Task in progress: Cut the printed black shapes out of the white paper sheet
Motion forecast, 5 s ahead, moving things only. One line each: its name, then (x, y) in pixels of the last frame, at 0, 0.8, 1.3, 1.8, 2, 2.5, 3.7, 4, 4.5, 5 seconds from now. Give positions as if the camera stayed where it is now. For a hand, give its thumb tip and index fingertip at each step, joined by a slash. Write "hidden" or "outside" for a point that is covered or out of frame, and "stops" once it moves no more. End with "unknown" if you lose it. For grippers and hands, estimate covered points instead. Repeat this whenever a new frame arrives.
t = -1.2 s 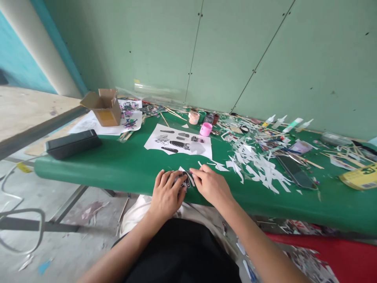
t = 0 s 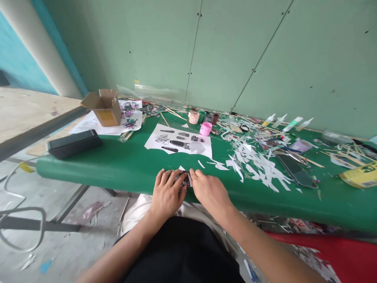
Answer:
small white paper piece with printed black shape: (186, 178) (185, 174) (180, 173) (178, 172) (178, 172) hidden (181, 172) stops
slim craft knife: (190, 176) (212, 158) (187, 170) (184, 171) (184, 171) (184, 170) (188, 171) (189, 172) (192, 174) (196, 172)
left hand: (184, 184)/(187, 175) (176, 175)/(187, 178) (174, 189)/(185, 181) stops
right hand: (196, 179)/(191, 170) (212, 166)/(211, 161) (191, 170)/(185, 167) (187, 173)/(183, 170) (187, 172)/(183, 170) (187, 172)/(183, 170) (194, 175)/(190, 172) (196, 175)/(192, 173) (199, 178)/(195, 175) (199, 176)/(196, 175)

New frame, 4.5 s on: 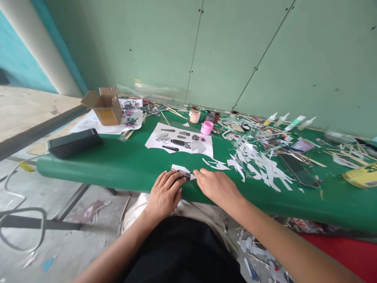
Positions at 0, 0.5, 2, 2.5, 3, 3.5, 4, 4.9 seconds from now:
slim craft knife: (193, 174) (197, 171) (193, 174) (194, 174) (193, 174) (196, 173) (198, 162) (185, 168)
right hand: (200, 177)/(196, 174) (200, 175)/(197, 174) (197, 176)/(194, 175) (198, 176)/(193, 175) (199, 177)/(195, 177) (201, 176)/(198, 178) (195, 169)/(196, 164) (190, 169)/(183, 169)

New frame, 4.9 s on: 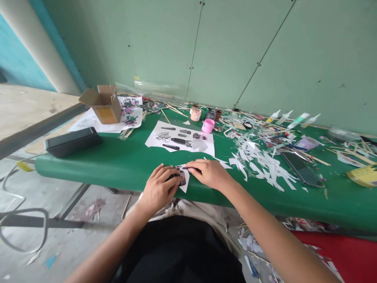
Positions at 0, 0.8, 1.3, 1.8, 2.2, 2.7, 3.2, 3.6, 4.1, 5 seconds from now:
slim craft knife: (186, 167) (184, 168) (183, 168) (183, 168) (183, 168) (187, 167) (193, 170) (193, 159) (193, 159) (188, 169)
left hand: (177, 181)/(184, 179) (175, 181)/(183, 179) (175, 181)/(183, 179) (175, 181)/(183, 179) (175, 181)/(183, 179) (176, 181)/(183, 179) (180, 183)/(186, 180) (182, 184)/(189, 180) stops
right hand: (190, 169)/(184, 168) (189, 170)/(182, 169) (188, 168)/(182, 168) (188, 169)/(182, 169) (188, 168)/(183, 168) (191, 169)/(187, 170) (199, 172)/(194, 172) (190, 165)/(191, 160) (194, 162)/(191, 160) (193, 171)/(187, 169)

